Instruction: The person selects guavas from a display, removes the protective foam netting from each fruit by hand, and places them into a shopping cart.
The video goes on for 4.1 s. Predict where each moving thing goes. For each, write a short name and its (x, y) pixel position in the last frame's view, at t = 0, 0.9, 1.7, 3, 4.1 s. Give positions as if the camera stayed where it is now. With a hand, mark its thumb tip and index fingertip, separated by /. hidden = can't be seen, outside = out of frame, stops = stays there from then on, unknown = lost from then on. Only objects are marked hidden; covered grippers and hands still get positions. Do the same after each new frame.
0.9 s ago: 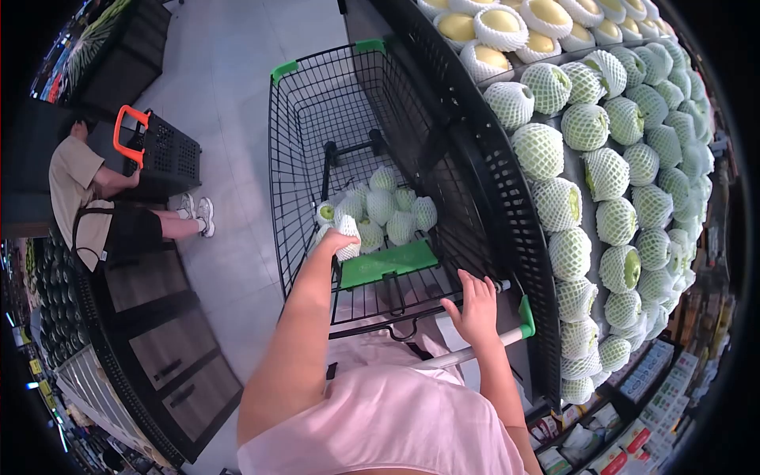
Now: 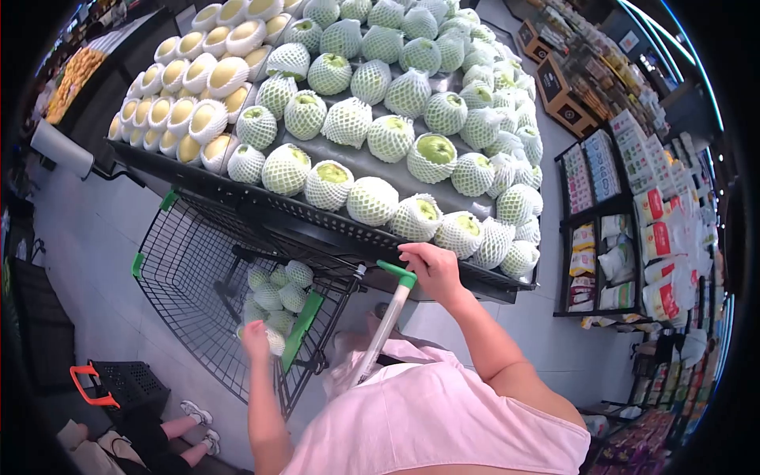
netted guava with stem: (480, 128) (480, 128) (453, 259) (365, 348) (375, 324)
left hand: (261, 324)/(259, 322) (401, 297)/(391, 311) (454, 319)/(395, 249) (389, 382)/(336, 318) (421, 353)/(342, 344)
right hand: (407, 256)/(402, 249) (472, 140)/(506, 116) (450, 287)/(481, 209) (401, 328)/(399, 321) (404, 316)/(351, 302)

